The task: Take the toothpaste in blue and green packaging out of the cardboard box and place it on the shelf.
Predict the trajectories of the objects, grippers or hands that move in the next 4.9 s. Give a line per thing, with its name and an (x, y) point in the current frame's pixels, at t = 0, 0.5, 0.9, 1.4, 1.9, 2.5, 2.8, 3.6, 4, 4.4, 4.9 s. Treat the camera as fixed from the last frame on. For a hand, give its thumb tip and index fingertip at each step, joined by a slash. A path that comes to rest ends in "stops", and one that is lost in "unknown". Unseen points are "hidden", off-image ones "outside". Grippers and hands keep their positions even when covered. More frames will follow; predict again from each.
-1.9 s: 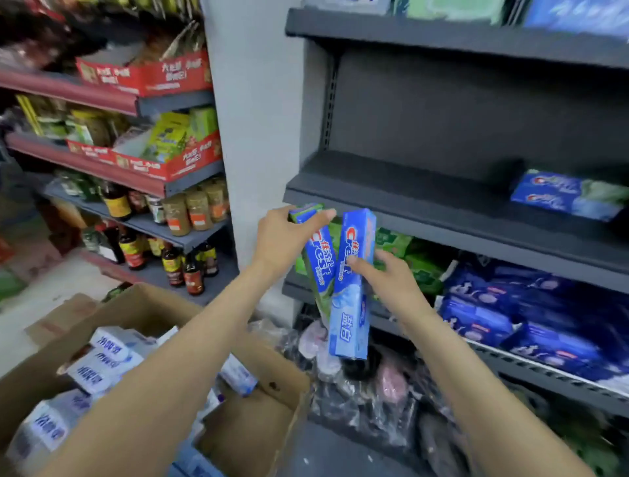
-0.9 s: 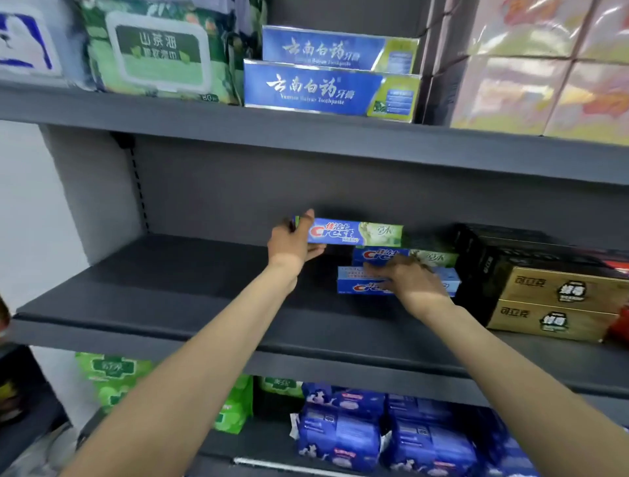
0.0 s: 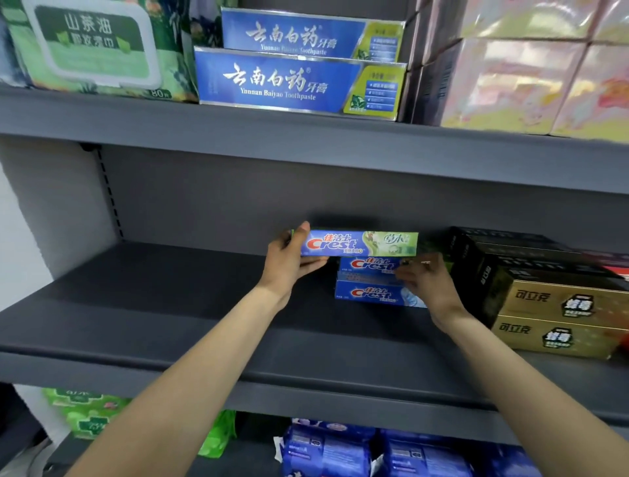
blue and green Crest toothpaste box: (358, 243) (389, 260) (385, 272) (384, 272) (382, 280) stops
left hand: (308, 224)/(312, 234) (346, 249)/(338, 245) (356, 257)/(335, 249) (352, 262)/(352, 241) outside outside unknown
right hand: (408, 263)/(409, 261) (422, 263)/(438, 241) (431, 281)/(429, 260) (401, 275)/(398, 254) (256, 449)/(243, 449) outside unknown

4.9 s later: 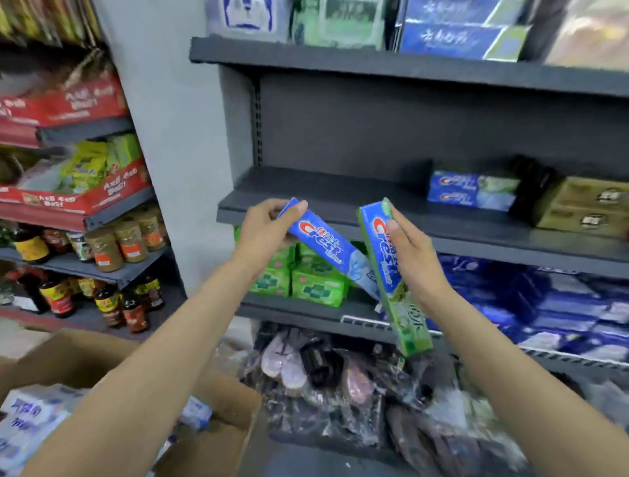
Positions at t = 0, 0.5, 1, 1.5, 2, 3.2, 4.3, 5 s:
blue Crest toothpaste box: (334, 248) (465, 194) (471, 203) (470, 200) stops
blue and green Crest toothpaste box: (395, 278) (540, 195) (511, 179) (492, 174) (485, 186) (470, 184) stops
blue Crest toothpaste box: outside outside outside outside outside outside outside (232, 447)
left hand: (304, 204)/(303, 210) (440, 167)/(437, 175) (446, 189)/(433, 185) (431, 183)/(429, 182) (435, 177)/(438, 178) (263, 341)/(258, 346) outside outside
right hand: (385, 220)/(381, 201) (537, 141)/(515, 147) (494, 140)/(485, 128) (464, 164)/(450, 146) (469, 189)/(444, 166) (296, 338)/(286, 344) outside outside/(198, 437)

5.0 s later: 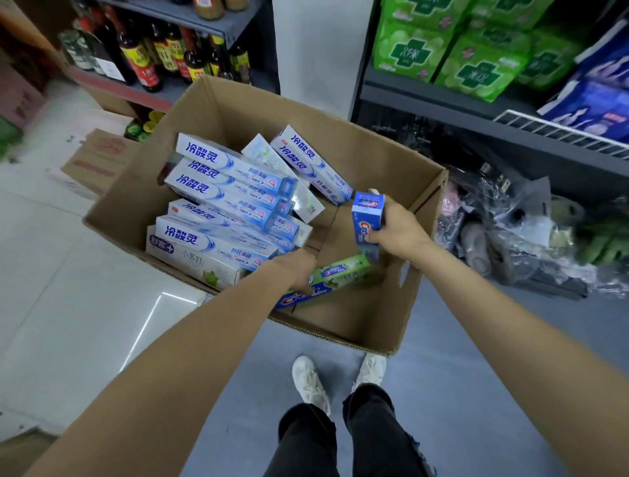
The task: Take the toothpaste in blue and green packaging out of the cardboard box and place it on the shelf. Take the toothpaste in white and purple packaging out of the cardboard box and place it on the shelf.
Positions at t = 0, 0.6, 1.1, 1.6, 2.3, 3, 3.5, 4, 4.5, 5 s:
blue Crest toothpaste box: (368, 224) (461, 133) outside outside outside outside outside outside stops
blue and green Crest toothpaste box: (320, 281) (394, 138) outside outside outside outside stops
left hand: (311, 290)/(304, 272) (394, 155)/(393, 135) outside outside outside outside outside outside (418, 102)/(401, 111) (235, 181)/(230, 136)
right hand: (365, 235)/(367, 204) (464, 106)/(466, 95) outside outside outside outside outside outside (451, 94)/(432, 99) (257, 175)/(264, 150)

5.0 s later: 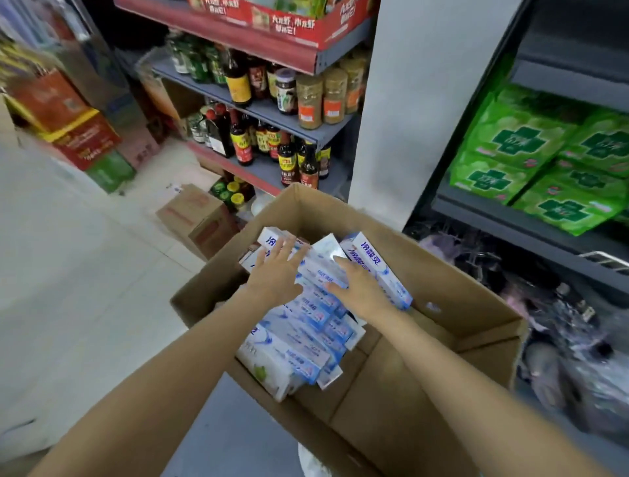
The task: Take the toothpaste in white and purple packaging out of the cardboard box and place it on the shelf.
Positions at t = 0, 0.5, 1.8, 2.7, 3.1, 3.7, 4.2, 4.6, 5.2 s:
pair of white and purple toothpaste boxes: (288, 282) (286, 284) (556, 214) outside outside outside outside stops
white and purple toothpaste box: (307, 261) (345, 259) (625, 209) outside outside outside outside outside outside
left hand: (301, 281)/(306, 239) (304, 294)/(291, 244) (541, 185)/(559, 207) outside outside outside outside outside outside
right hand: (324, 282)/(333, 256) (333, 294)/(351, 276) outside/(605, 220) outside outside outside outside outside outside

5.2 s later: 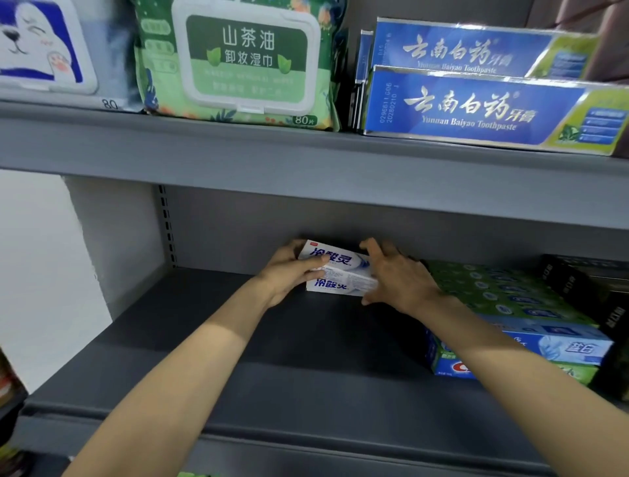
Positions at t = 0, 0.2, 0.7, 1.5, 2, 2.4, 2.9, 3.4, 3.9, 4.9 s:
white and purple toothpaste box: (346, 268) (348, 276) (353, 294) (349, 294) (360, 301) stops
left hand: (328, 258)/(324, 246) (317, 266)/(308, 240) (321, 285)/(319, 268) (316, 282)/(324, 262) (269, 441)/(263, 434) outside unknown
right hand: (361, 301)/(363, 244) (358, 300)/(367, 273) (386, 289)/(382, 274) (369, 295)/(365, 269) (323, 457)/(303, 440) outside unknown

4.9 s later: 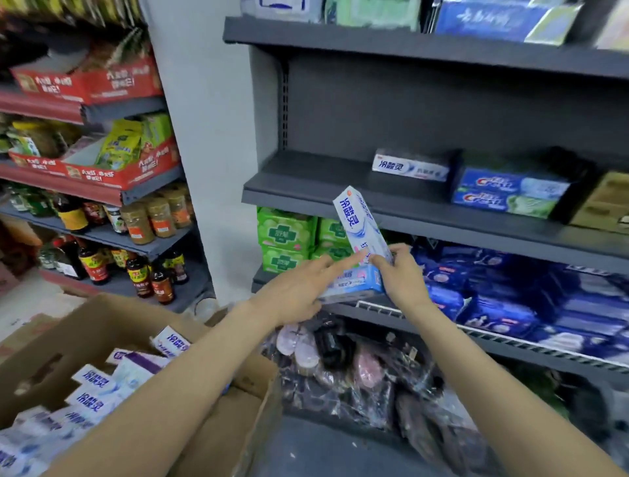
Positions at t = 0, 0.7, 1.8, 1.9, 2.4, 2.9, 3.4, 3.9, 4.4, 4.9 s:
pair of white and purple toothpaste boxes: (339, 281) (373, 154) (379, 148) (380, 148) (385, 145) (406, 134) (416, 138) (410, 138) (408, 143) (408, 143)
white and purple toothpaste box: (365, 231) (419, 151) (411, 169) stops
left hand: (320, 296)/(365, 249) (375, 157)/(421, 128) (373, 147)/(414, 125) (371, 153)/(406, 122) (375, 147)/(396, 141) (393, 137)/(395, 124) (378, 135)/(385, 131) (385, 137)/(389, 128) (366, 187)/(365, 187) (225, 342)/(221, 348)
right hand: (372, 252)/(381, 251) (430, 157)/(436, 152) (402, 147)/(402, 134) (407, 147)/(406, 137) (411, 144)/(413, 130) (429, 141)/(431, 131) (445, 144)/(449, 134) (425, 145)/(424, 134) (379, 193)/(370, 189) (257, 341)/(247, 346)

